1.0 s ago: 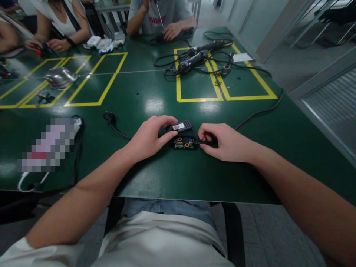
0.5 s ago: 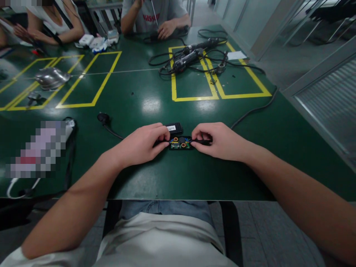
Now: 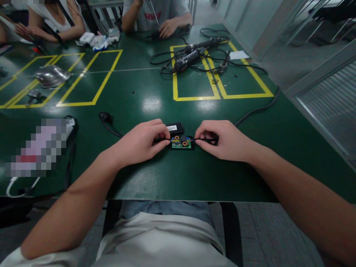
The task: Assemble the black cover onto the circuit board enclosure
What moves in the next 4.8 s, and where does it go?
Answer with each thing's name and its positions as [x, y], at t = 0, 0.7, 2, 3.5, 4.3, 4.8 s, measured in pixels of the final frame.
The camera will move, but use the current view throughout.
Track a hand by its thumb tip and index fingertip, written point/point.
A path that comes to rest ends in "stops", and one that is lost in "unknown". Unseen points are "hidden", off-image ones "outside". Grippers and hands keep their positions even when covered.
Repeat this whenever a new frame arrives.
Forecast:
left hand: [168, 142]/[167, 143] [167, 143]/[167, 144] [171, 133]/[178, 122] [169, 142]/[167, 144] [163, 143]/[172, 144] [167, 132]/[171, 126]

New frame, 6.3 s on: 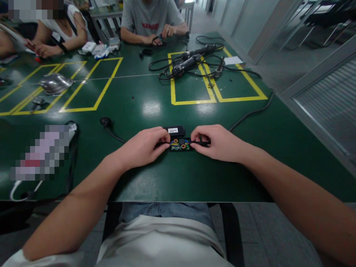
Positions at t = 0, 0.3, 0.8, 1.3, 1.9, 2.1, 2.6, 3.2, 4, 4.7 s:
black cover with white label: [174, 131] [174, 131] [174, 131] [174, 131] [180, 138] [172, 132] [173, 133] [173, 133] [162, 124] [182, 136]
left hand: [166, 145]/[165, 147] [168, 143]/[167, 144] [166, 138]/[171, 137] [163, 131]/[168, 114] [171, 144]/[179, 134] [165, 137]/[167, 131] [167, 145]/[167, 147] [168, 137]/[173, 135] [162, 129]/[163, 123] [175, 141]/[185, 134]
right hand: [192, 146]/[193, 145] [193, 144]/[194, 144] [196, 145]/[196, 145] [198, 147]/[197, 141] [198, 147]/[198, 142] [195, 146]/[196, 143] [191, 146]/[193, 145] [194, 146]/[195, 145] [195, 143]/[195, 139] [195, 140]/[196, 136]

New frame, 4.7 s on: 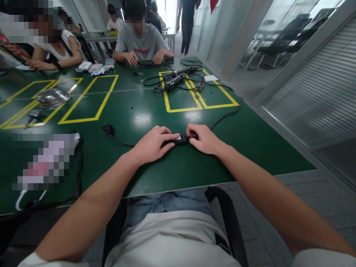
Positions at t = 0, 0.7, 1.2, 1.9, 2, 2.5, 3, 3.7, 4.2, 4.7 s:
black cover with white label: [179, 139] [169, 130] [169, 131] [169, 130] [165, 130] [179, 139] [181, 139] [170, 130] stops
left hand: [173, 144]/[180, 137] [166, 136]/[164, 137] [166, 140]/[164, 142] [165, 134]/[170, 131] [164, 134]/[167, 130] [175, 146]/[181, 141] [176, 146]/[182, 139] [167, 136]/[166, 137] [168, 141]/[166, 143] [167, 141]/[168, 144]

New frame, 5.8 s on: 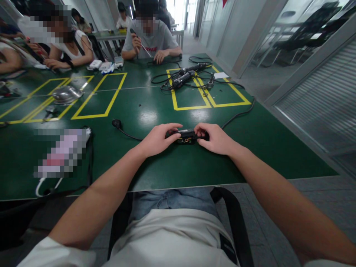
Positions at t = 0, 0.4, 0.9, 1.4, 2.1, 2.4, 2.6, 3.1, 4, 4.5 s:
black cover with white label: [185, 133] [177, 128] [177, 128] [177, 128] [171, 126] [184, 136] stops
left hand: [178, 136]/[182, 129] [173, 134]/[171, 135] [174, 139]/[172, 141] [172, 139]/[172, 141] [168, 131]/[171, 126] [176, 140]/[184, 135] [177, 142]/[184, 136] [179, 141]/[186, 138] [177, 143]/[184, 129] [179, 142]/[184, 131]
right hand: [198, 141]/[196, 137] [192, 140]/[194, 140] [192, 139]/[193, 139] [193, 139]/[194, 141] [197, 142]/[194, 138] [199, 141]/[196, 137] [199, 142]/[195, 138] [196, 144]/[191, 133] [190, 144]/[190, 138] [190, 144]/[190, 137]

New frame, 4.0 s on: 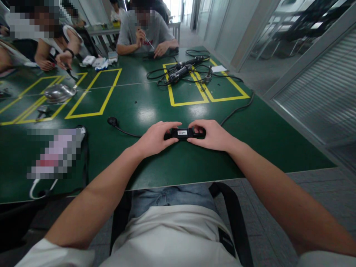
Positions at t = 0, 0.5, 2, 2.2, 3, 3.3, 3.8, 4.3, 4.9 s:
black cover with white label: [182, 133] [183, 133] [172, 124] [172, 124] [171, 123] [182, 128] [182, 131] [172, 124] [172, 124]
left hand: [175, 140]/[181, 125] [177, 139]/[181, 127] [171, 136]/[170, 138] [171, 136]/[170, 138] [165, 128]/[169, 123] [175, 134]/[182, 123] [175, 137]/[182, 128] [172, 134]/[172, 135] [169, 135]/[171, 138]
right hand: [188, 141]/[188, 134] [188, 140]/[188, 134] [190, 135]/[193, 136] [189, 136]/[193, 136] [191, 135]/[194, 136] [194, 130]/[195, 133] [194, 131]/[195, 133] [191, 136]/[193, 137] [191, 135]/[192, 136]

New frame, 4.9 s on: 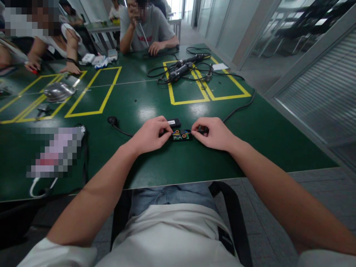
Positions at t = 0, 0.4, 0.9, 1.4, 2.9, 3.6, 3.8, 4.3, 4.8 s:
black cover with white label: [172, 123] [172, 123] [179, 123] [182, 128] [173, 125] [185, 133] [184, 133] [173, 126] [175, 126]
left hand: [169, 134]/[171, 137] [167, 129]/[174, 128] [172, 129]/[176, 123] [174, 132]/[180, 129] [170, 128]/[172, 129] [176, 138]/[182, 134] [176, 139]/[182, 133] [168, 129]/[168, 129] [172, 137]/[169, 139]
right hand: [191, 133]/[192, 135] [193, 134]/[195, 135] [194, 130]/[194, 134] [194, 129]/[193, 133] [192, 135]/[194, 136] [196, 139]/[192, 132] [196, 139]/[192, 133] [192, 138]/[193, 132] [191, 136]/[191, 135]

